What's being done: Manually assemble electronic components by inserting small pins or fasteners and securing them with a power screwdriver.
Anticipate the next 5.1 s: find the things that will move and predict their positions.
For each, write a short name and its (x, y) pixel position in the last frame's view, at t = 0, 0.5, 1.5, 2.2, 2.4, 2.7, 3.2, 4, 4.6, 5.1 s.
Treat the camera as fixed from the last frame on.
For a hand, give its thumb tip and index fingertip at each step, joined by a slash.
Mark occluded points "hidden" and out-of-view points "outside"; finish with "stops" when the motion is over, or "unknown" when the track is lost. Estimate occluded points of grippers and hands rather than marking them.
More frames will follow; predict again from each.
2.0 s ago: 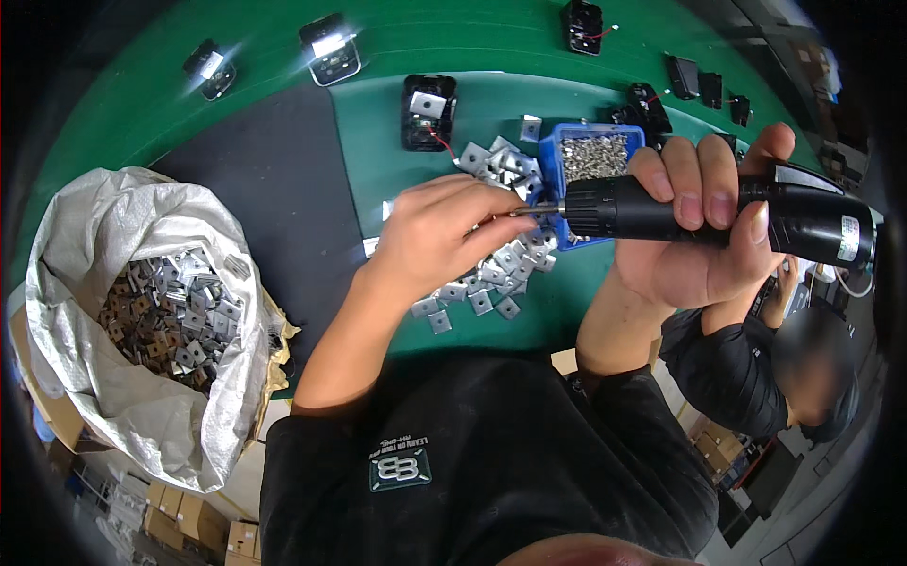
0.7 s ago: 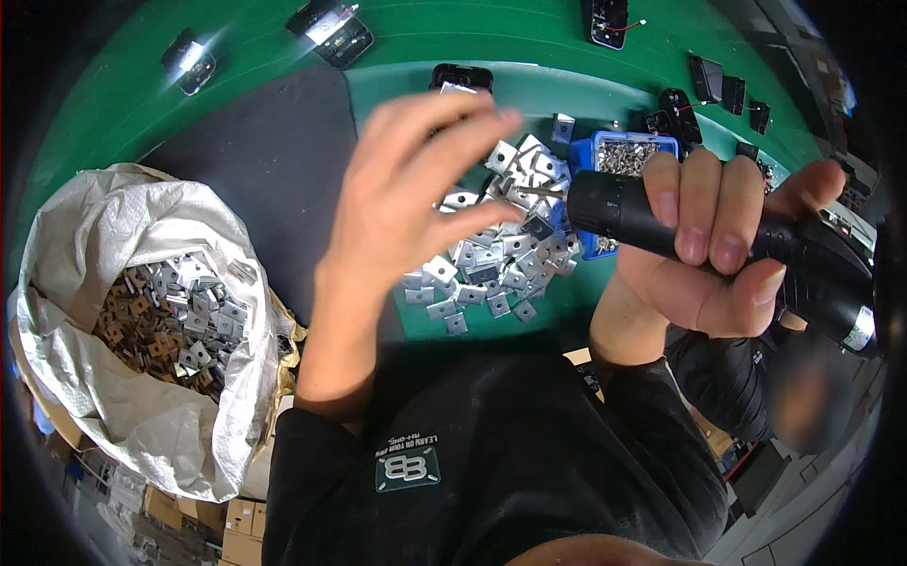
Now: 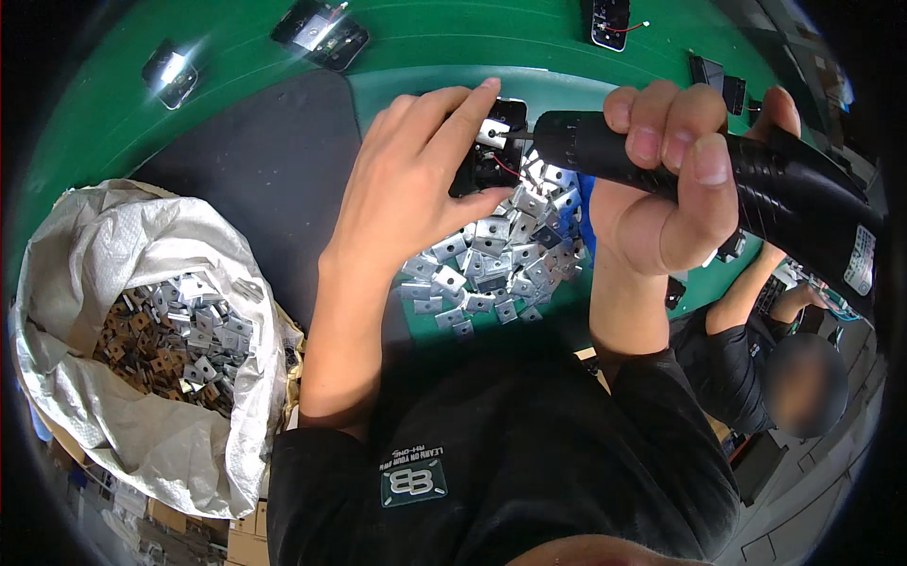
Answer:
black power screwdriver: (716, 177) (697, 155) (780, 243) (768, 195) (767, 192) (779, 223) (785, 227) (795, 244) (794, 262) (788, 288)
black plastic housing with wires: (492, 144) (489, 145) (455, 101) (381, 27) (309, 30) stops
black plastic housing with wires: (609, 21) (609, 21) (609, 21) (609, 21) (609, 21) (609, 21) (609, 21) (545, 0) (515, 106) (513, 131)
square metal plate with hole: hidden hidden hidden (513, 165) (513, 165) (498, 163) (445, 193) outside (519, 53) (497, 123)
left hand: (487, 191)/(498, 88) (493, 192)/(491, 87) (494, 150)/(492, 57) (446, 50)/outside (501, 150)/(518, 99) (499, 176)/(494, 150) (432, 193)/(431, 178) outside (496, 83)/(494, 55) (591, 202)/(583, 167)
right hand: (705, 161)/(783, 87) (659, 138)/(739, 67) (780, 234)/(809, 182) (733, 164)/(759, 115) (732, 159)/(756, 111) (777, 213)/(807, 154) (783, 219)/(812, 160) (785, 237)/(821, 188) (800, 259)/(834, 214) (812, 317)/(848, 273)

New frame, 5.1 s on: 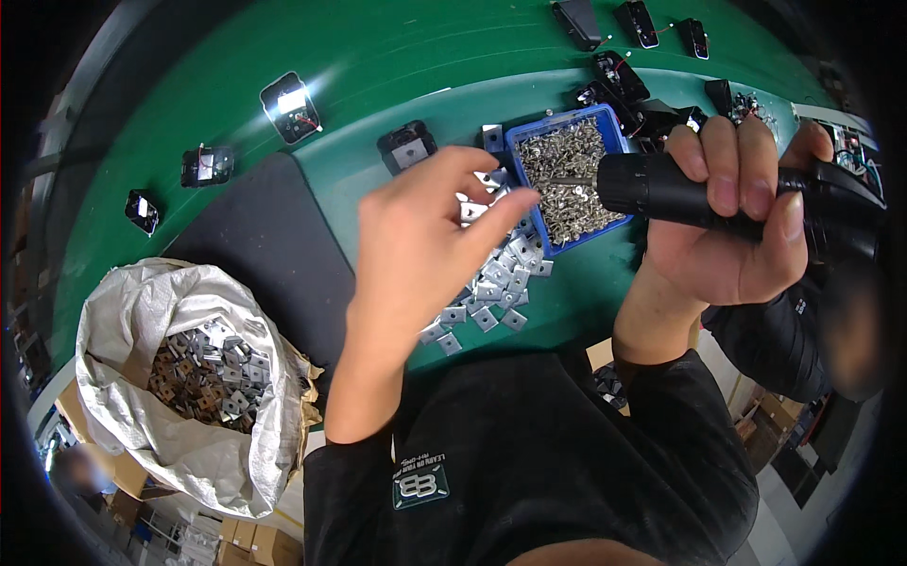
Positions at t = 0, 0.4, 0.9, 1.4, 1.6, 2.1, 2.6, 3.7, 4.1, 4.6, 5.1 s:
black power screwdriver: (740, 198) (729, 203) (709, 229) (691, 222) (693, 219) (677, 210) (667, 194) (549, 76) (519, 83) (681, 98) (725, 109)
black plastic housing with wires: (408, 150) (408, 150) (408, 150) (408, 150) (408, 150) (408, 150) (408, 150) (427, 154) (424, 156) (410, 144) (391, 68)
square metal plate with hole: (408, 153) (408, 153) (408, 153) (408, 153) (408, 153) (408, 153) (408, 153) (424, 146) (421, 148) (406, 137) (393, 61)
left hand: (507, 192)/(486, 162) (532, 194)/(529, 173) (522, 210)/(538, 189) (521, 211)/(543, 195) (513, 205)/(533, 188) (514, 208)/(528, 187) (481, 221)/(463, 146) (435, 192)/(407, 114) (436, 193)/(407, 115) (429, 177)/(389, 109) (393, 96)/(369, 21)
right hand: (790, 223)/(820, 139) (784, 246)/(820, 150) (807, 317)/(848, 216) (791, 327)/(833, 201) (788, 322)/(834, 211) (781, 318)/(829, 195) (772, 293)/(815, 176) (505, 74)/outside (468, 98)/outside (572, 44)/outside (628, 85)/(662, 25)

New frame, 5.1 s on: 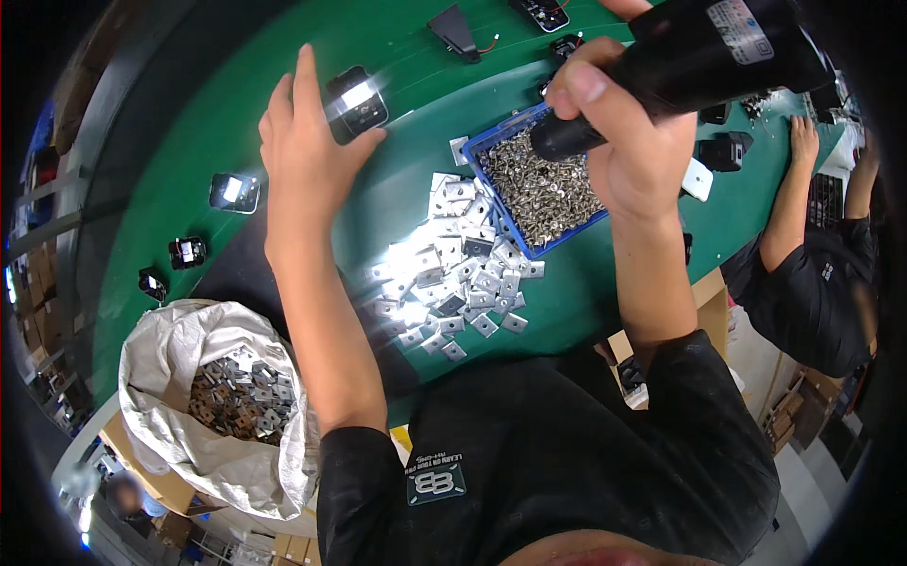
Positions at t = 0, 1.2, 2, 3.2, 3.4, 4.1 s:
black power screwdriver: (680, 68) (694, 64) (685, 74) (660, 87) (660, 88) (692, 148)
black plastic housing with wires: (356, 102) (293, 147) stops
black plastic housing with wires: (453, 31) (441, 45) (405, 115) (396, 153) (400, 158) (380, 152)
square metal plate with hole: (356, 95) hidden hidden (293, 141) stops
square metal plate with hole: hidden (451, 23) (396, 118) (387, 148) (393, 149) (383, 156)
left hand: (365, 127)/(323, 64) (451, 32)/(434, 21) (395, 130)/(384, 116) (387, 160)/(373, 152) (383, 156)/(368, 136) (514, 202)/(502, 168)
right hand: (558, 72)/outside (585, 87)/outside (597, 86)/(593, 0) (629, 94)/outside (629, 91)/outside (716, 157)/outside

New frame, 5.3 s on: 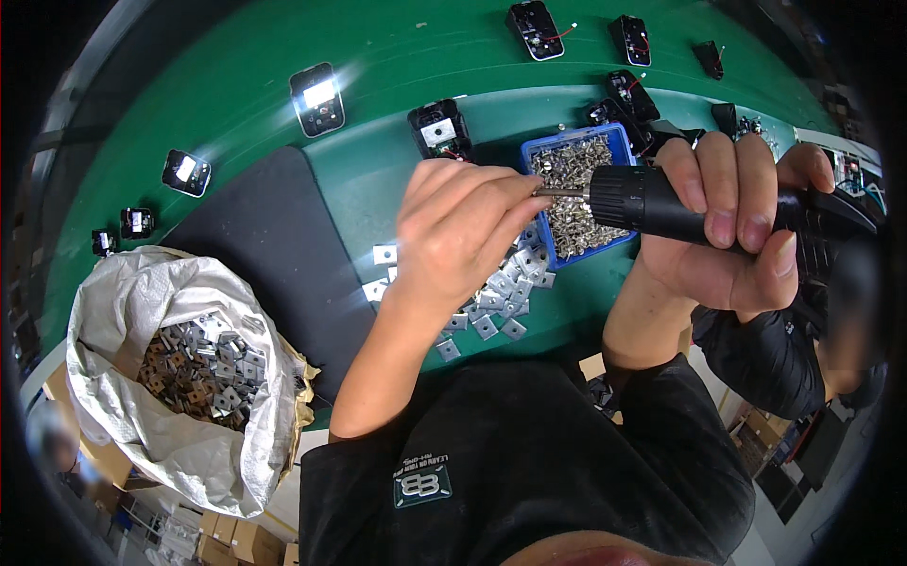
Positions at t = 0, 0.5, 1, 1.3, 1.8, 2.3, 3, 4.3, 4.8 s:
black power screwdriver: (730, 212) (697, 185) (618, 69) (609, 64) (615, 57) (539, 30) (727, 137) (774, 201) (770, 195)
black plastic housing with wires: (441, 132) (441, 132) (449, 139) (449, 138) (451, 137) (462, 134) (418, 86) hidden hidden
black plastic housing with wires: (536, 30) (536, 30) (536, 30) (536, 30) (536, 30) (536, 30) (536, 30) (536, 30) (436, 48)
square metal plate with hole: (439, 133) (443, 131) (446, 130) (447, 128) (449, 129) (452, 126) (414, 82) hidden hidden
left hand: (536, 205)/(527, 185) (495, 219)/(468, 121) (464, 176)/(444, 96) (468, 175)/(448, 96) (474, 174)/(453, 93) (476, 161)/(445, 90) (435, 111)/(405, 43) (444, 42)/(439, 32) (447, 37)/(439, 17)
right hand: (780, 277)/(828, 188) (753, 244)/(802, 125) (528, 72)/outside (524, 59)/outside (534, 57)/outside (440, 62)/outside (636, 119)/(676, 66) (696, 183)/(741, 110) (694, 182)/(736, 106)

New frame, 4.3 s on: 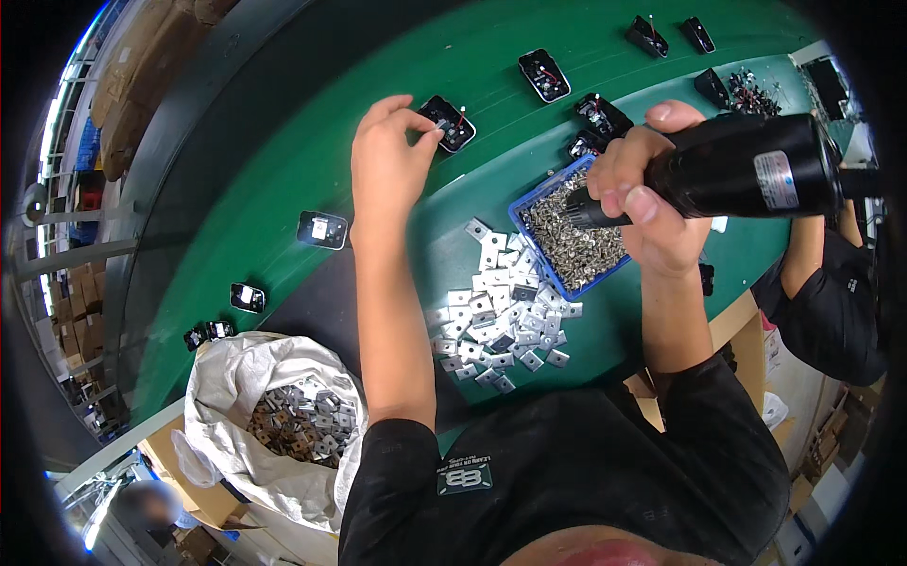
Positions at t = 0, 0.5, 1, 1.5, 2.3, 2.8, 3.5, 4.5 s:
black power screwdriver: (709, 173) (704, 169) (676, 184) (656, 196) (647, 250) (759, 245) (679, 273) (493, 219)
black plastic housing with wires: (446, 123) (438, 128) (447, 229) (444, 263) (444, 260) stops
square metal plate with hole: (437, 129) (434, 126) (447, 220) (447, 257) (443, 259) (443, 259) (443, 259) (448, 249)
left hand: (431, 134)/(423, 126) (435, 125)/(423, 109) (439, 227)/(421, 199) (448, 259)/(432, 237) (558, 274)/(541, 247) (504, 292)/(504, 271) (529, 315)/(518, 288) (475, 284)/(437, 226)
right hand: (616, 197)/(643, 100) (617, 197)/(639, 98) (653, 200)/(657, 86) (655, 206)/(651, 91) (699, 295)/(716, 180) (684, 311)/(694, 139) (651, 334)/(643, 125) (457, 226)/(476, 139)

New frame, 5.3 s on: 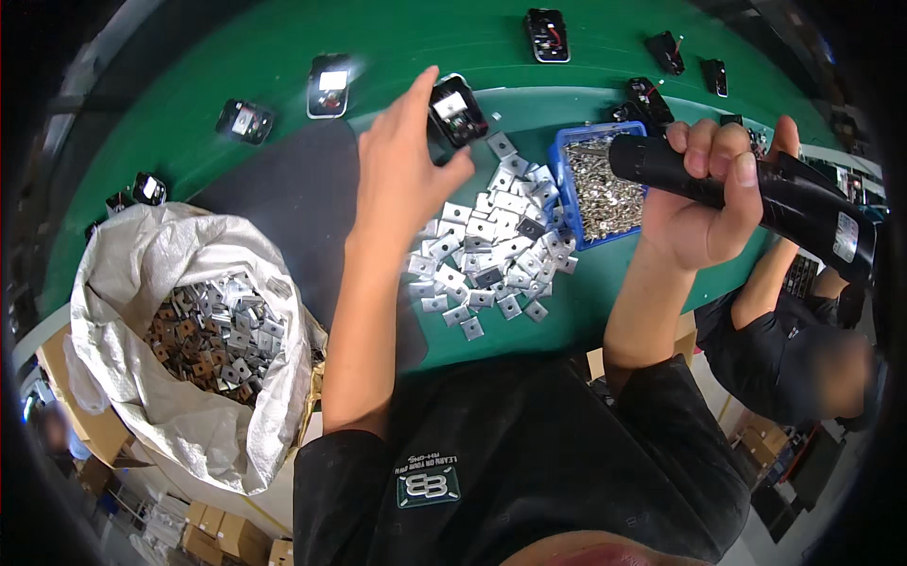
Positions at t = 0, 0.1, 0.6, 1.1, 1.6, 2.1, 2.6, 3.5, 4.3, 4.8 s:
black power screwdriver: (744, 191) (751, 191) (722, 135) (743, 161) (746, 170) (745, 167) (727, 193) (716, 231) (677, 211) (624, 163)
black plastic housing with wires: (456, 112) (450, 88) (407, 60) stops
black plastic housing with wires: (547, 35) (547, 35) (547, 35) (547, 35) (547, 35) (508, 39) (464, 157) stops
square metal plate with hole: (451, 106) (444, 82) (407, 57) stops
square metal plate with hole: (500, 144) (500, 144) (502, 148) (494, 89) (515, 22) (505, 35) (461, 152) (457, 153) (457, 153) hidden
left hand: (461, 152)/(435, 80) (450, 125)/(427, 57) (490, 161)/(507, 126) (484, 102)/(476, 88) (507, 29)/(492, 21) (505, 30)/(497, 12) (451, 147)/(442, 114) (545, 234)/(548, 213) (530, 224)/(528, 201) (497, 224)/(471, 118)
right hand: (743, 173)/(774, 108) (740, 171)/(771, 119) (662, 113)/(691, 66) (702, 138)/(725, 84) (714, 163)/(732, 87) (712, 164)/(723, 83) (765, 211)/(785, 119) (789, 265)/(794, 159) (743, 284)/(774, 153) (672, 236)/(707, 123)

